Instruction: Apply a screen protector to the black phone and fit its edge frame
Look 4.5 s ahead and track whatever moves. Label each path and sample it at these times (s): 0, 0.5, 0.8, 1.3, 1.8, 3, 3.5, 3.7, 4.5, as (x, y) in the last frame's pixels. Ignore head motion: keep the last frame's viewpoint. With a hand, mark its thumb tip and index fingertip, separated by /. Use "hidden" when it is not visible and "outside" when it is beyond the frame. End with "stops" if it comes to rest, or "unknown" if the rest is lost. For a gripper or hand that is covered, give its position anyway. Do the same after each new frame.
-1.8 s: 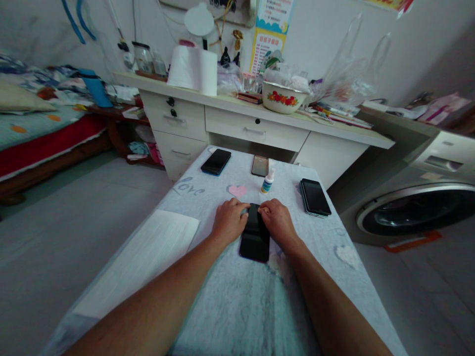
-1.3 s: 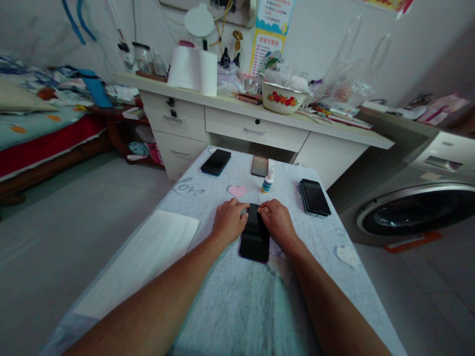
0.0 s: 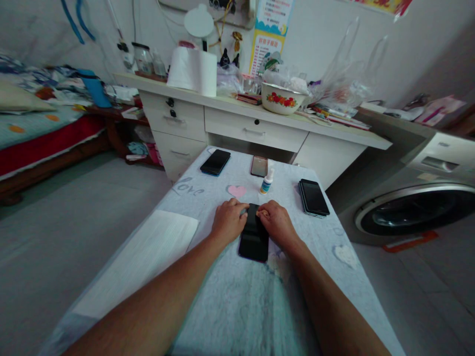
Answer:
small orange wipe: (258, 214) (260, 209) (259, 213) (259, 215) (259, 225) (266, 216) (263, 240) (264, 247) (266, 220)
right hand: (261, 213)/(257, 213) (262, 208)/(259, 209) (262, 213)/(258, 213) (261, 215)/(258, 215) (261, 225)/(258, 226) (267, 215)/(265, 215) (268, 240)/(264, 241) (268, 248)/(264, 250) (267, 219)/(266, 219)

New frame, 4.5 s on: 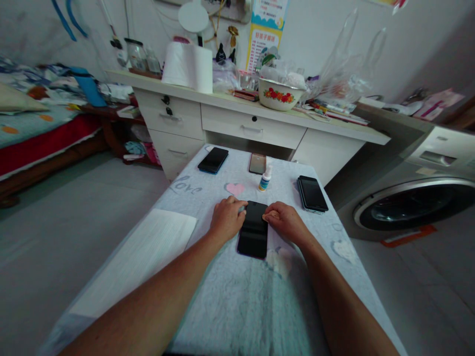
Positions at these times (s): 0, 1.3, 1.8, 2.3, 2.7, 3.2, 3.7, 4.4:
small orange wipe: (264, 218) (264, 208) (264, 206) (261, 204) (267, 207) (262, 205) (254, 203) (260, 205)
right hand: (266, 216)/(265, 216) (267, 207)/(265, 207) (266, 206)/(264, 206) (263, 203)/(262, 205) (270, 207)/(268, 207) (264, 204)/(262, 205) (257, 201)/(254, 204) (263, 203)/(260, 205)

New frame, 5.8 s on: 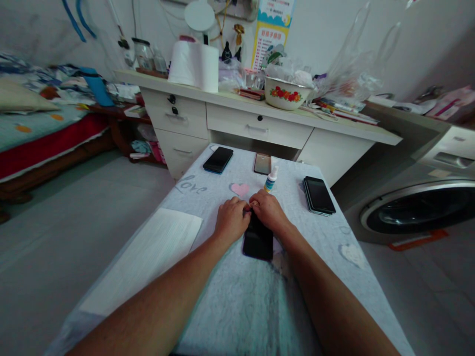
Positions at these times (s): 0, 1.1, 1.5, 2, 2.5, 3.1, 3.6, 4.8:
right hand: (253, 201)/(249, 205) (252, 201)/(248, 204) (254, 199)/(250, 201) (252, 203)/(248, 206) (253, 201)/(250, 203) (253, 202)/(249, 205) (252, 205)/(249, 209) (254, 211)/(249, 215)

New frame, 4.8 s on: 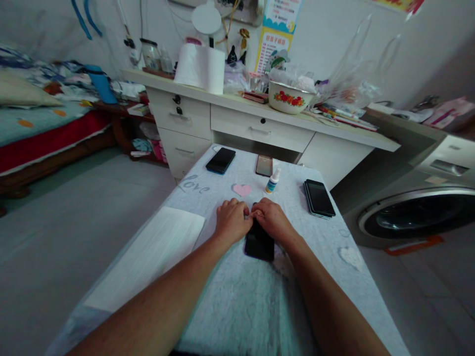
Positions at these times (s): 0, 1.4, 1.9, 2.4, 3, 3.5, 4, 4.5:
small orange wipe: (252, 215) (250, 230) (253, 210) (257, 203) (253, 225) (258, 218) (269, 207) (260, 210)
right hand: (256, 212)/(251, 215) (252, 229)/(248, 232) (255, 207)/(251, 209) (260, 202)/(257, 204) (258, 223)/(253, 227) (263, 216)/(258, 217) (273, 205)/(269, 206) (264, 209)/(258, 211)

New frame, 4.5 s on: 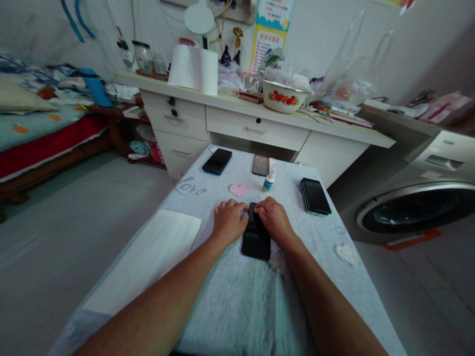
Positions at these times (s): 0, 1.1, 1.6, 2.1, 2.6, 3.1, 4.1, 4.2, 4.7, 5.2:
small orange wipe: (256, 210) (264, 210) (266, 211) (265, 210) (264, 225) (263, 243) (263, 237) stops
white paper sheet: (148, 258) (148, 258) (148, 258) (148, 258) (148, 258) (148, 258) (148, 258) (148, 258) (161, 256) (160, 258)
left hand: (246, 216)/(248, 210) (246, 216)/(248, 211) (246, 216)/(248, 211) (245, 215)/(248, 211) (244, 215)/(248, 212) (243, 215)/(247, 211) (183, 249)/(168, 224) (181, 248)/(169, 223) (173, 242)/(166, 221) (172, 242)/(169, 219)
right hand: (260, 209)/(255, 211) (267, 209)/(264, 210) (269, 210)/(265, 211) (269, 209)/(264, 210) (268, 224)/(264, 225) (266, 242)/(263, 243) (267, 236)/(263, 236) stops

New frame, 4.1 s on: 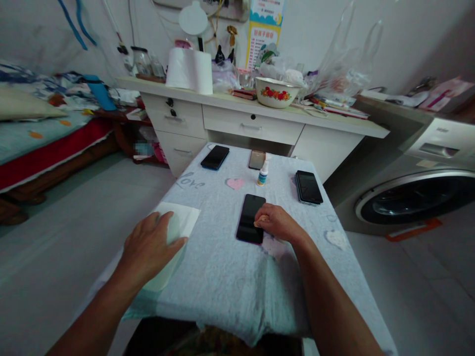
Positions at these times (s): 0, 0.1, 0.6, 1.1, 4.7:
small orange wipe: (256, 224) (257, 224) (256, 224) (257, 222) (104, 322)
white paper sheet: (162, 243) (162, 243) (165, 241) (164, 243) (127, 232)
left hand: (183, 235)/(170, 214) (181, 235)/(170, 214) (174, 230)/(168, 212) (174, 229)/(170, 210) (140, 211)/(142, 200)
right hand: (259, 223)/(256, 223) (259, 223)/(256, 223) (259, 224)/(256, 224) (259, 222)/(256, 222) (102, 320)/(102, 317)

